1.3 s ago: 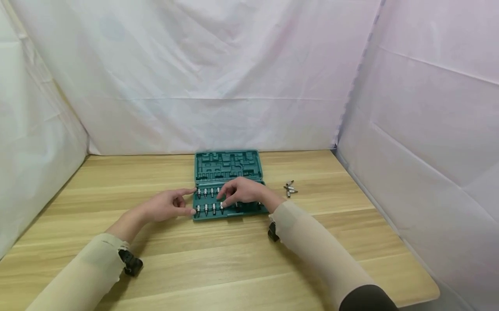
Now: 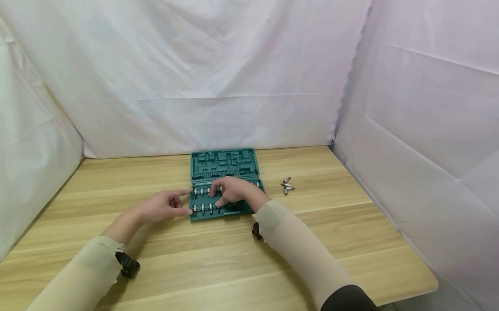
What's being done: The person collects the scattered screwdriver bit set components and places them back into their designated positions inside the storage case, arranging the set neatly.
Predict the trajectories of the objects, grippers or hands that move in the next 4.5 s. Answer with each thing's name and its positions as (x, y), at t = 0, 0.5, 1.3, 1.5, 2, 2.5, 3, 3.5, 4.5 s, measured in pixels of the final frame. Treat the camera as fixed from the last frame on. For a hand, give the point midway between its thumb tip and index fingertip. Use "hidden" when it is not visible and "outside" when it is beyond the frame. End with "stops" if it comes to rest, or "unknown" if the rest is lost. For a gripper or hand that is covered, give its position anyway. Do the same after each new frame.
silver screwdriver bit socket: (288, 180) (288, 180) hidden hidden hidden (288, 179) (293, 177) (282, 171) (241, 189)
right hand: (212, 202) (213, 202) (257, 179) (267, 176) (287, 178) (290, 180) (294, 179) (280, 171) (241, 190)

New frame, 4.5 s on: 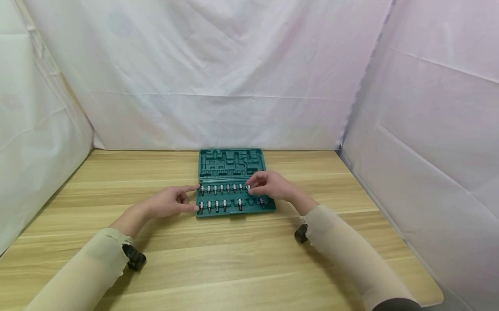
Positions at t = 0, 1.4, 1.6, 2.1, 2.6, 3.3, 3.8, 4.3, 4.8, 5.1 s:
silver screwdriver bit socket: (249, 188) (232, 201) stops
right hand: (248, 190) (231, 203) (232, 204) (232, 205) (232, 205) (226, 201) stops

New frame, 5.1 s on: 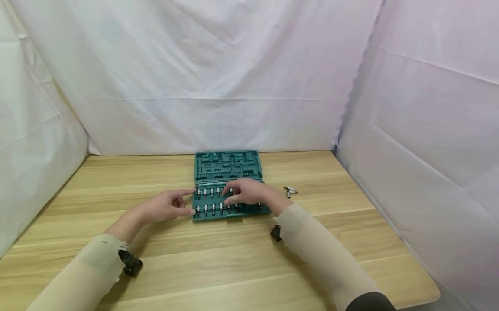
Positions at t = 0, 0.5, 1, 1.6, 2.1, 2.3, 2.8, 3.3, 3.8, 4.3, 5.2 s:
silver screwdriver bit socket: (294, 192) (294, 192) (294, 192) (292, 191) (295, 192) (295, 192) (286, 184) (275, 184) (262, 190) (248, 199) (244, 203)
right hand: (223, 201) (256, 183) (283, 184) (296, 193) (298, 196) (299, 196) (288, 185) (276, 184) (262, 192) (247, 200) (244, 205)

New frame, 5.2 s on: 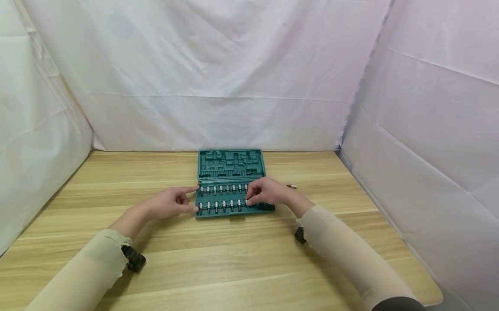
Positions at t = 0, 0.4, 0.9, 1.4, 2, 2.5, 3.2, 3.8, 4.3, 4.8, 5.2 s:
silver screwdriver bit socket: (292, 187) (292, 187) (292, 187) (292, 187) (292, 187) (292, 186) (293, 182) (287, 179) (276, 182) (269, 186) (263, 194)
right hand: (247, 204) (244, 200) (245, 200) (245, 196) (280, 178) (296, 185) (296, 185) (288, 178) (277, 180) (269, 187) (264, 195)

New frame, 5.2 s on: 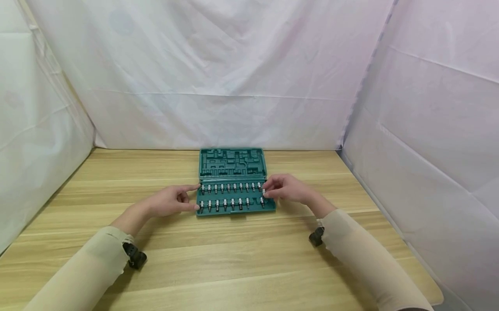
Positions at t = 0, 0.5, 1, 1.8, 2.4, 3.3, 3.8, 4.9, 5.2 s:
silver screwdriver bit socket: (264, 193) (257, 196) (255, 200) stops
silver screwdriver bit socket: (290, 193) (290, 193) (290, 193) (290, 193) (290, 193) (290, 193) (290, 194) (288, 190) (284, 185)
right hand: (264, 194) (257, 198) (255, 203) (250, 198) (251, 198) (278, 186) (293, 191) (290, 189) (284, 184)

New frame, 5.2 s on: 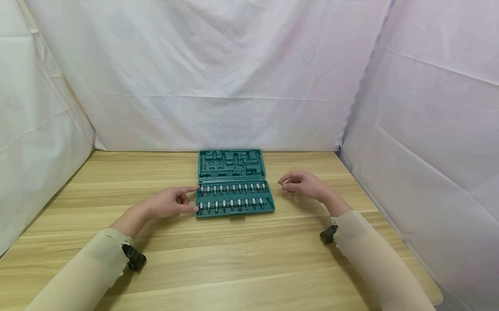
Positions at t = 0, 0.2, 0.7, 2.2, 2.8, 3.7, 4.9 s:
silver screwdriver bit socket: (282, 186) (280, 185) (273, 189) (268, 200) stops
right hand: (283, 185) (280, 185) (274, 188) (268, 200) (266, 197) (266, 197) (268, 192)

